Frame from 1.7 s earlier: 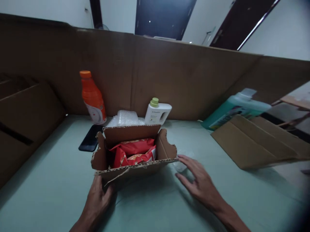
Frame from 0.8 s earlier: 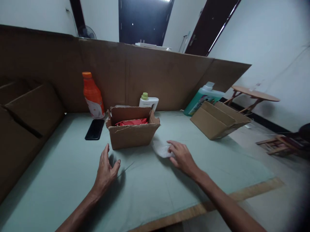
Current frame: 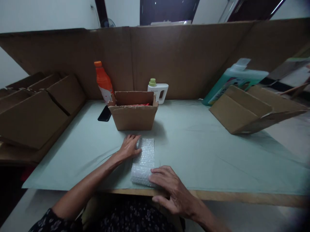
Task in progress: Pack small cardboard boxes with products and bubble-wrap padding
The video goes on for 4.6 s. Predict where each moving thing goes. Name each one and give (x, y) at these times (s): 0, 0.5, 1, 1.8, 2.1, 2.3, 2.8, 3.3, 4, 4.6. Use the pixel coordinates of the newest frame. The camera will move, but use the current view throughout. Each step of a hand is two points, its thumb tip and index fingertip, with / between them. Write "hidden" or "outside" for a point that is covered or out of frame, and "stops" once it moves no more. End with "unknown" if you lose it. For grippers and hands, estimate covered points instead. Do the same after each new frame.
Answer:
bubble wrap strip: (144, 161) (135, 153) (133, 151) (143, 155) (141, 155) (141, 164) (140, 173) (137, 153) (136, 157) (137, 161)
left hand: (139, 149)/(141, 137) (121, 143)/(121, 146) (110, 152)/(112, 146) (121, 120)/(119, 110) (112, 146)/(110, 134) (107, 158)/(107, 156) (133, 134)/(137, 125) (126, 175)/(128, 157) (127, 176)/(130, 158) (128, 170)/(131, 156)
right hand: (153, 195)/(149, 182) (157, 163)/(147, 161) (131, 169)/(128, 162) (150, 120)/(150, 117) (157, 143)/(155, 136) (166, 152)/(168, 153) (146, 195)/(142, 192) (151, 164)/(145, 164) (142, 169)/(137, 169) (143, 169)/(138, 162)

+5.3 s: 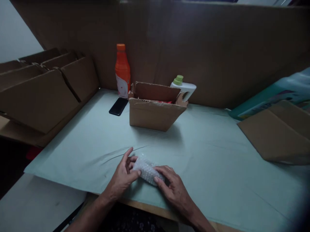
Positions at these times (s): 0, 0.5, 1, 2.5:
bubble wrap strip: (148, 171) (168, 162) (186, 104) hidden
left hand: (141, 170)/(132, 148) (146, 139)/(147, 118) (135, 119)/(141, 116) (143, 120)/(136, 105)
right hand: (155, 177)/(150, 172) (173, 161)/(171, 158) (196, 109)/(188, 102) (169, 122)/(171, 118)

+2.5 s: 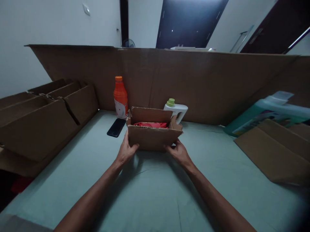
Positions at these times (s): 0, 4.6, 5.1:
small cardboard box with white carton: hidden (145, 147) (149, 141)
left hand: (140, 143)/(133, 128) (123, 159)/(122, 146) (125, 155)/(125, 151)
right hand: (164, 144)/(167, 139) (161, 169)/(158, 162) (151, 117)/(151, 115)

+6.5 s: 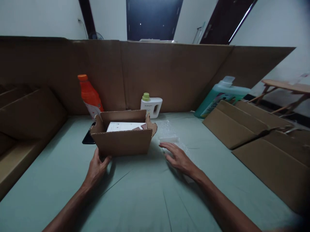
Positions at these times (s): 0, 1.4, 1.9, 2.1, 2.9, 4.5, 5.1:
small cardboard box with white carton: (124, 135) (127, 139) (127, 139) (127, 139) (127, 139) (128, 130) (127, 131)
bubble wrap strip: (173, 147) outside (199, 174) (193, 166) (185, 183) (180, 167) (180, 167)
left hand: (111, 154)/(106, 144) outside/(197, 222) (178, 144)/(182, 142) (182, 136)/(190, 131) (157, 178)/(160, 165) (124, 128)/(133, 118) (125, 110)/(124, 109)
right hand: (166, 156)/(158, 146) outside (212, 185)/(209, 189) (208, 185)/(205, 186) (194, 181)/(190, 171) (143, 144)/(143, 134) (148, 143)/(147, 134)

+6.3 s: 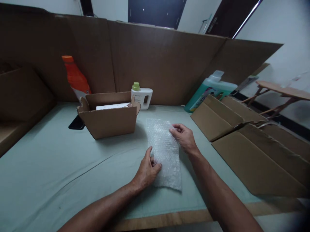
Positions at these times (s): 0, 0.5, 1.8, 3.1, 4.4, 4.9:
bubble wrap strip: (166, 156) (162, 157) (159, 153) (134, 189) (113, 154) (113, 156)
left hand: (160, 165)/(152, 146) (137, 157)/(136, 144) (138, 187)/(147, 181) (116, 221)/(126, 217) (103, 178)/(104, 159) (106, 167)/(110, 155)
right hand: (170, 128)/(170, 127) (161, 133)/(161, 127) (167, 161)/(160, 157) (139, 151)/(137, 145) (120, 180)/(112, 174) (121, 178)/(116, 170)

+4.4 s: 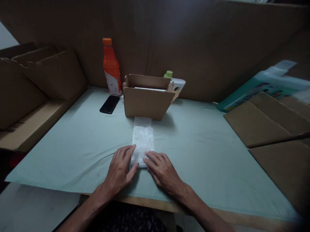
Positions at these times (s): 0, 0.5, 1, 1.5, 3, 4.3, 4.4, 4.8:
small cardboard box with white carton: (148, 98) (148, 98) (148, 98) (148, 98) (144, 111) (135, 115) (136, 115) (139, 116)
bubble wrap strip: (143, 142) (143, 144) (141, 154) (138, 156) (222, 113) (122, 121) (123, 120) (118, 116)
left hand: (135, 162)/(137, 146) (136, 153)/(139, 142) (133, 159)/(136, 149) (132, 161)/(122, 145) (121, 120)/(126, 120) (114, 125)/(117, 122) (114, 125)/(117, 122) (110, 132)/(94, 116)
right hand: (149, 167)/(142, 161) (151, 166)/(147, 157) (151, 164)/(149, 154) (145, 160)/(141, 152) (220, 117)/(222, 106) (126, 118)/(118, 124) (126, 117)/(117, 123) (156, 94)/(143, 94)

